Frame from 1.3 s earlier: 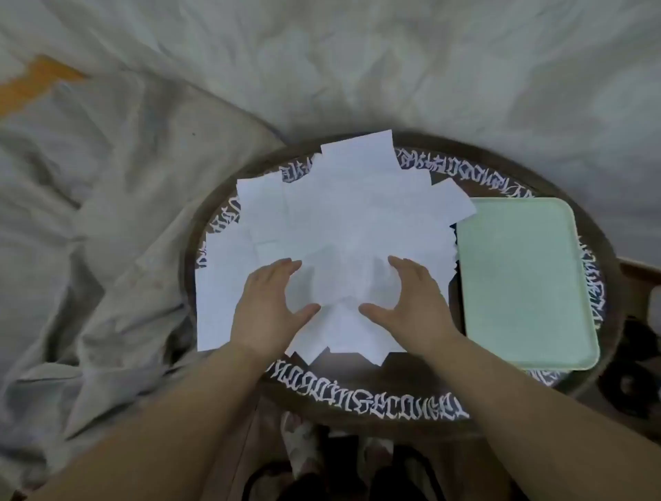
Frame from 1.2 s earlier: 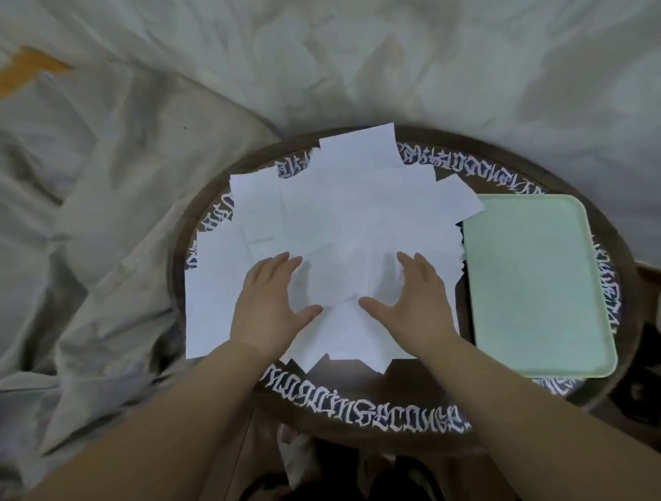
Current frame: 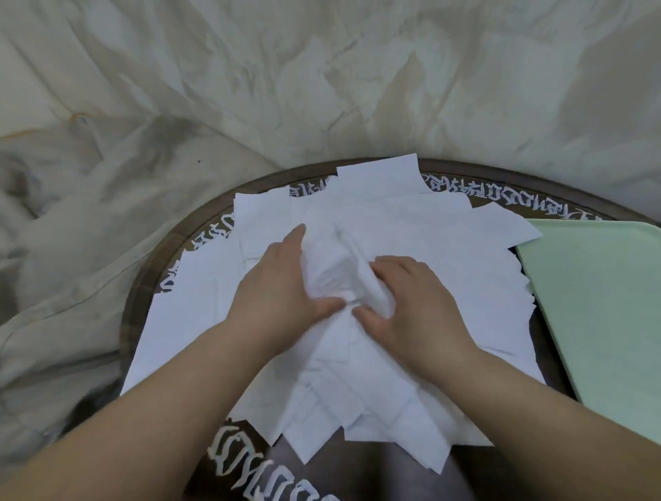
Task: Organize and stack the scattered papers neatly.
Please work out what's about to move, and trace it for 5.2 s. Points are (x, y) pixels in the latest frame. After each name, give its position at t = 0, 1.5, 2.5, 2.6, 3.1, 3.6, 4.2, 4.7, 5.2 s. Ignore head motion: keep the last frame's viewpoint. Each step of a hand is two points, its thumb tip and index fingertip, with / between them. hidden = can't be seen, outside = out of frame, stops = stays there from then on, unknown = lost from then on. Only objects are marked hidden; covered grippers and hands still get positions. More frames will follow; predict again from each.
white paper sheet: hidden hidden (316, 437) (308, 449) outside (391, 497) hidden hidden hidden
white paper sheet: hidden hidden hidden hidden hidden hidden outside outside (400, 492)
white paper sheet: (343, 279) outside outside outside outside outside outside outside outside
left hand: (348, 296)/(307, 230) outside/(367, 419) (265, 475)/(275, 446) (255, 488)/(263, 458) outside (315, 485)/(317, 460) outside outside (300, 451)/(286, 451)
right hand: (355, 303)/(363, 265) (399, 457)/(393, 432) (460, 486)/(442, 473) outside/(406, 476) (445, 496)/(433, 410) (441, 497)/(433, 484) (423, 491)/(428, 426) (452, 472)/(460, 471) (454, 481)/(477, 481)

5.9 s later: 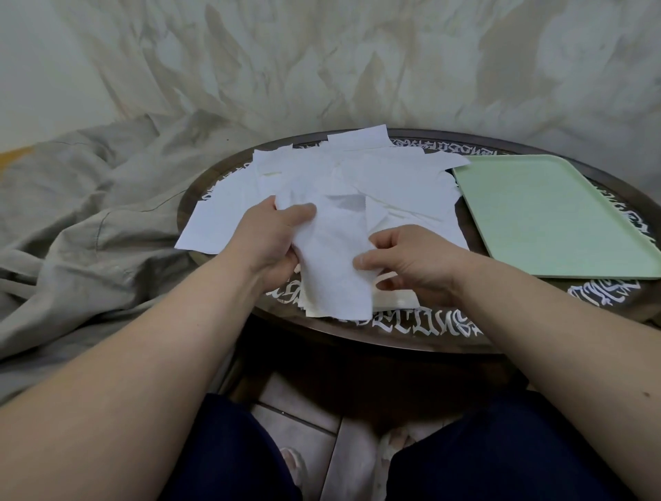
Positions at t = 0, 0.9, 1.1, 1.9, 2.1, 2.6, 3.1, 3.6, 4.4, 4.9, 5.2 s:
white paper sheet: hidden (338, 232) (359, 232) (372, 286) (372, 286) hidden hidden hidden hidden hidden hidden
white paper sheet: (333, 253) (382, 213) (434, 216) (391, 241) (373, 235) (359, 260) (357, 264) stops
left hand: (315, 213)/(317, 199) (304, 225)/(322, 229) (297, 228)/(320, 225) (378, 268)/(365, 248) (331, 235)/(334, 240) (317, 269)/(310, 263) (313, 268)/(311, 262) (315, 267)/(310, 258) (329, 294)/(324, 284) (322, 293)/(319, 283) (317, 297)/(313, 288)
right hand: (351, 263)/(361, 261) (428, 206)/(423, 210) (473, 192)/(469, 192) (424, 208)/(434, 207) (397, 216)/(407, 218) (402, 258)/(405, 222) (406, 270)/(408, 254) (404, 268)/(415, 268) (404, 288)/(401, 271) (397, 285)/(393, 286) (397, 283)/(394, 286)

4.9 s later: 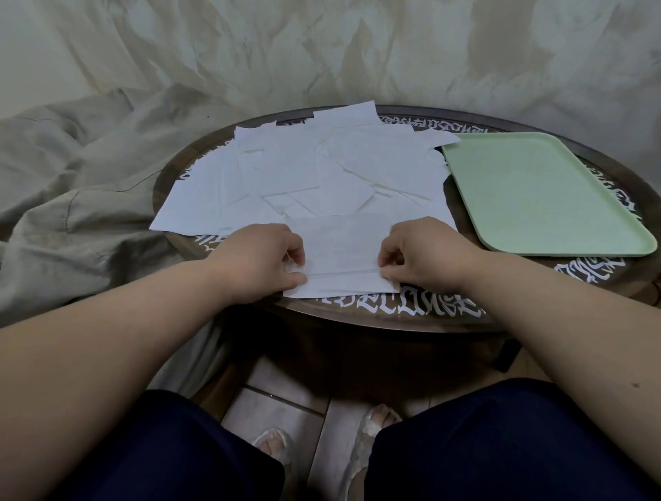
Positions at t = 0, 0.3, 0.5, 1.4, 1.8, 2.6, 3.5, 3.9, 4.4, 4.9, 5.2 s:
left hand: (305, 274)/(302, 265) (300, 278)/(295, 269) (300, 277)/(296, 273) (299, 278)/(294, 277) (299, 280)/(296, 274) (289, 282)/(290, 280) (296, 274)/(300, 264) (295, 276)/(292, 275) (303, 290)/(294, 281) (296, 277)/(297, 279) (293, 271)/(295, 275)
right hand: (383, 265)/(379, 267) (382, 263)/(380, 267) (384, 259)/(381, 265) (381, 266)/(379, 266) (383, 260)/(379, 266) (380, 282)/(382, 281) (387, 269)/(382, 271) (386, 270)/(387, 272) (388, 273)/(387, 278) (380, 285)/(380, 271) (379, 281)/(380, 274)

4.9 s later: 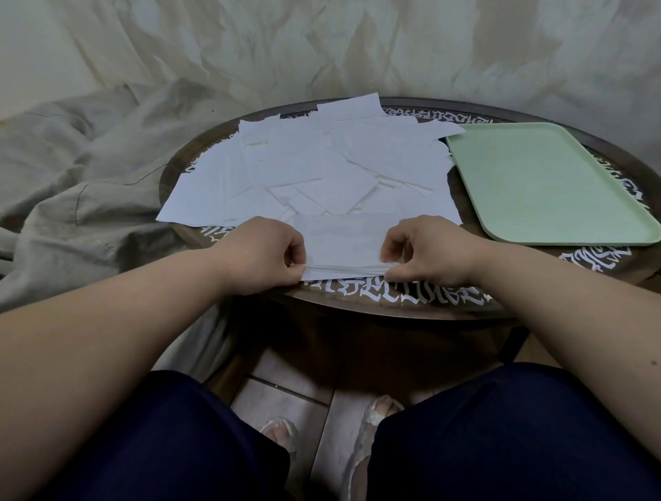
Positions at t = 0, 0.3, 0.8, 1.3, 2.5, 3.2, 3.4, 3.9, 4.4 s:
white paper sheet: (344, 243) (343, 241) (348, 241) (352, 246) (345, 249) (351, 258) stops
left hand: (300, 266)/(301, 268) (297, 260)/(299, 264) (318, 281)/(306, 271) (318, 285)/(304, 270) (308, 267)/(306, 270) (301, 238)/(316, 223) (311, 211)/(326, 192) (316, 211)/(325, 184) (318, 201)/(310, 170)
right hand: (384, 273)/(383, 261) (382, 270)/(383, 262) (391, 254)/(390, 256) (390, 264)/(392, 263) (379, 263)/(385, 259) (383, 226)/(377, 213) (375, 216)/(370, 196) (369, 204)/(365, 191) (346, 197)/(346, 154)

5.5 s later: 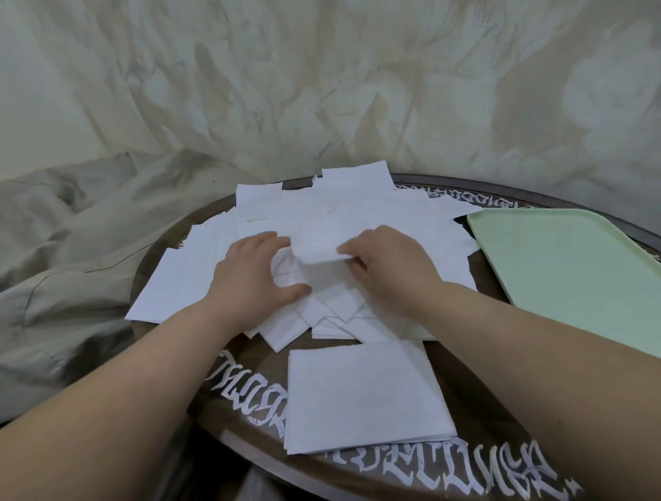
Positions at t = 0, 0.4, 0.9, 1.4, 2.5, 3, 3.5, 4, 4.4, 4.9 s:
white paper sheet: hidden hidden hidden (313, 276) (321, 318) (326, 316) (324, 351) (354, 363) (365, 396) (394, 422)
white paper sheet: hidden hidden hidden hidden hidden hidden hidden hidden (247, 323) (335, 388)
white paper sheet: hidden hidden hidden hidden hidden hidden hidden hidden (219, 492) outside
white paper sheet: (322, 248) (312, 259) (307, 218) (299, 223) (255, 251) (252, 251) (269, 256) (241, 279) (203, 243) (303, 247)
left hand: (310, 284)/(291, 234) (287, 260)/(289, 258) (264, 255)/(251, 230) (316, 244)/(325, 246) (264, 299)/(278, 280) (264, 305)/(274, 280) (273, 291)/(286, 289) (243, 289)/(250, 291) (213, 277)/(223, 270) (286, 301)/(301, 288)
right hand: (349, 251)/(340, 252) (305, 298)/(317, 251) (364, 219)/(359, 229) (332, 280)/(317, 266) (388, 293)/(392, 284) (401, 283)/(405, 298) (384, 333)/(388, 338) (404, 348)/(420, 343) (414, 381)/(426, 370) (401, 309)/(399, 294)

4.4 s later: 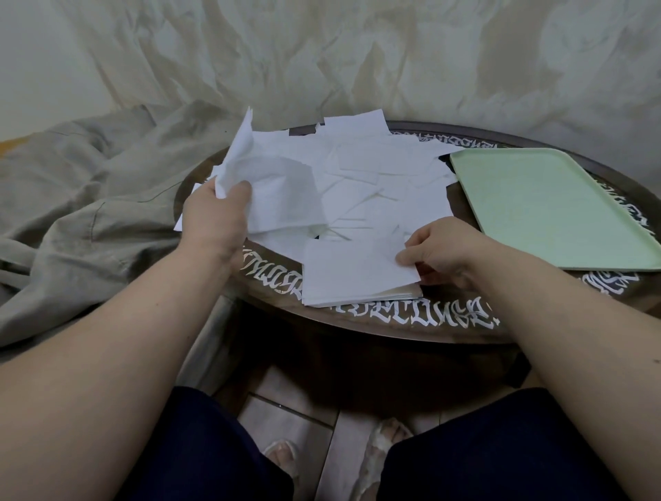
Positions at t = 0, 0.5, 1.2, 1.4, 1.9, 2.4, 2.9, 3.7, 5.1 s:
white paper sheet: (358, 269) (379, 284) hidden hidden hidden hidden hidden hidden hidden
white paper sheet: (281, 193) (338, 218) (362, 267) (382, 281) (382, 281) hidden hidden hidden hidden
white paper sheet: (281, 242) (332, 274) (291, 205) (339, 211) (352, 234) (385, 283) (385, 283) hidden hidden
white paper sheet: (238, 160) (313, 162) (243, 158) (277, 161) (294, 189) (285, 197) (347, 218) (369, 276) (366, 272)
left hand: (247, 184)/(255, 179) (302, 199)/(312, 194) (257, 182)/(261, 173) (291, 185)/(298, 176) (303, 198)/(308, 188) (269, 185)/(281, 189) (325, 191)/(306, 172) (316, 278)/(312, 275) (328, 298)/(324, 289)
right hand: (395, 264)/(403, 254) (384, 205)/(385, 198) (392, 237)/(389, 239) (384, 199)/(385, 204) (381, 234)/(381, 233) (393, 228)/(393, 224) (381, 253)/(384, 250) (405, 277)/(412, 256) (404, 288)/(406, 287)

